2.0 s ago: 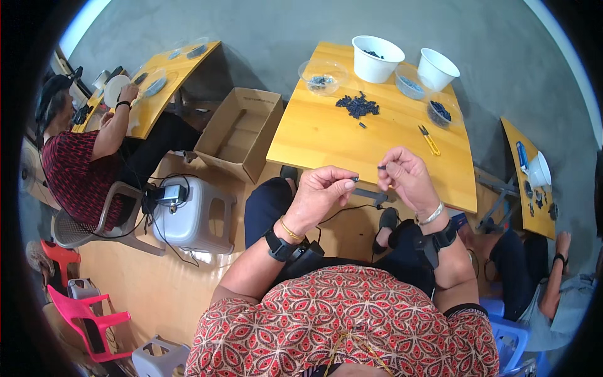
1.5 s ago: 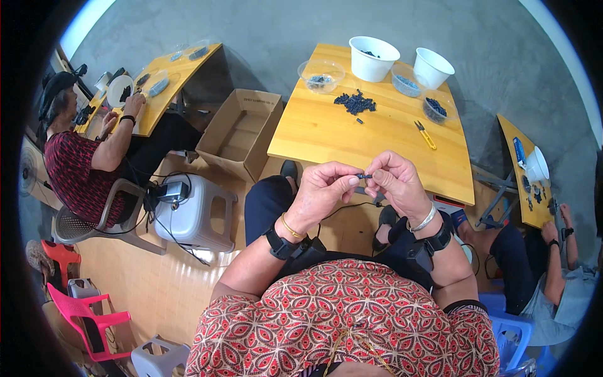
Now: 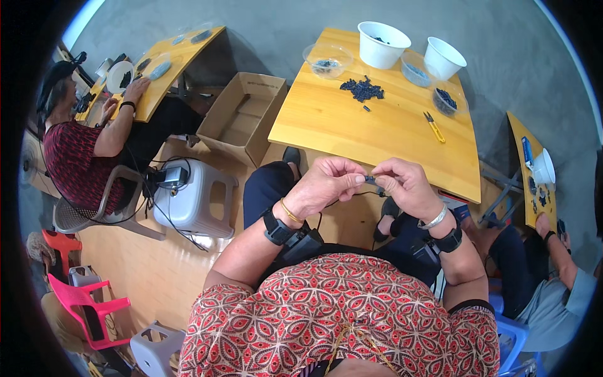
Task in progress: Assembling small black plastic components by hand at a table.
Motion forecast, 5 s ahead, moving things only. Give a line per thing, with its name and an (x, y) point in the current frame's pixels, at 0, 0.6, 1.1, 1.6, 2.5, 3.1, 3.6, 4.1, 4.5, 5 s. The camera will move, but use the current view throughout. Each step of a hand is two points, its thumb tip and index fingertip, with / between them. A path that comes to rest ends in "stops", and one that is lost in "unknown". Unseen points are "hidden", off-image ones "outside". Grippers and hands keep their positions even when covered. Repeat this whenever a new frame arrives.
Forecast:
small black plastic housing: (367, 178) (368, 152) hidden hidden (370, 142) (387, 150) (386, 151) (391, 157) (463, 107) hidden
small black plastic insert: (372, 179) hidden hidden hidden hidden (391, 151) (392, 151) hidden hidden hidden
left hand: (361, 178)/(367, 177) (368, 158)/(370, 155) (372, 155)/(373, 151) (369, 158)/(368, 159) (370, 151)/(366, 153) (380, 153)/(382, 155) (377, 156)/(378, 157) (384, 159)/(384, 163) (362, 121)/(363, 126) (341, 130)/(341, 120)
right hand: (378, 180)/(375, 176) (375, 162)/(376, 158) (385, 143)/(383, 140) (374, 129)/(370, 127) (387, 132)/(384, 128) (393, 153)/(392, 150) (397, 155)/(395, 148) (398, 160)/(399, 155) (466, 113)/(466, 112) (436, 89)/(438, 84)

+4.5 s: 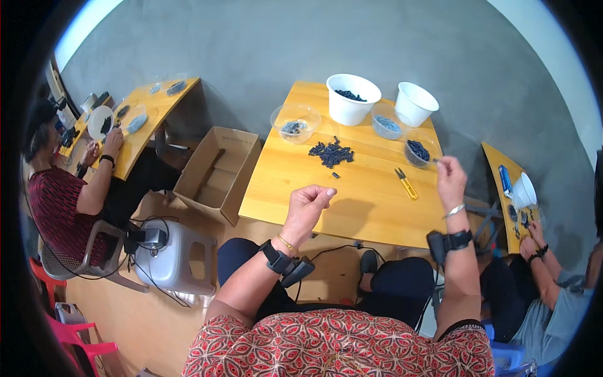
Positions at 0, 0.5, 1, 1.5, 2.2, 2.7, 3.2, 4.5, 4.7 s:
left hand: (330, 194)/(332, 197) (312, 200)/(311, 190) (316, 213)/(312, 190) unknown
right hand: (439, 166)/(439, 165) (408, 142)/(409, 136) (391, 137)/(389, 128) (380, 135)/(383, 134) (370, 130)/(379, 136) (373, 126)/(382, 129) (370, 127)/(381, 136) (388, 113)/(391, 124) (397, 108)/(394, 120)

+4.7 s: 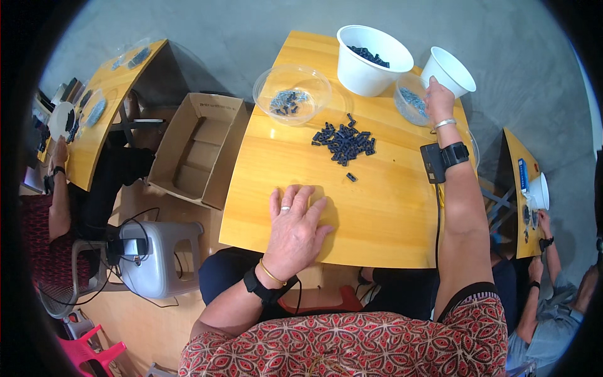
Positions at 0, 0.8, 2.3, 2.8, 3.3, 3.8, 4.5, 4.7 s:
left hand: (323, 231)/(321, 204) (328, 217)/(319, 188) (330, 211)/(319, 181) (328, 208)/(317, 178) (328, 206)/(317, 177) (329, 207)/(320, 178) (330, 182)/(334, 172) (343, 177)/(347, 165)
right hand: (430, 79)/(424, 93) (373, 156)/(381, 157) (370, 155)/(379, 142) (365, 141)/(379, 128) (393, 149)/(400, 142) (402, 160)/(406, 151) (381, 202)/(386, 187) (380, 203)/(387, 187)

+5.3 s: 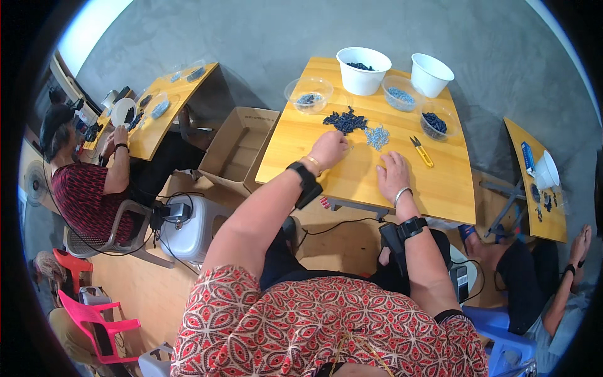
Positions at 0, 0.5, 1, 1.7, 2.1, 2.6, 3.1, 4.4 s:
small black plastic housing: (343, 168) (335, 194) (328, 191) (331, 234) (334, 224) (337, 226) (339, 225) hidden
tiny blue-gray part: hidden hidden hidden (355, 226) (344, 220) (349, 219) hidden hidden
left hand: (342, 150)/(340, 149) (330, 198)/(335, 194) (326, 194)/(333, 192) (328, 228)/(341, 224) (339, 226)/(345, 215) (340, 226)/(346, 219) (342, 226)/(344, 221) (340, 218)/(344, 214)
right hand: (377, 170)/(382, 160) (359, 148)/(357, 144) (362, 149)/(363, 147) (362, 223)/(363, 217) (347, 222)/(348, 219) (356, 218)/(353, 216) (357, 222)/(350, 220) (336, 247)/(337, 203)

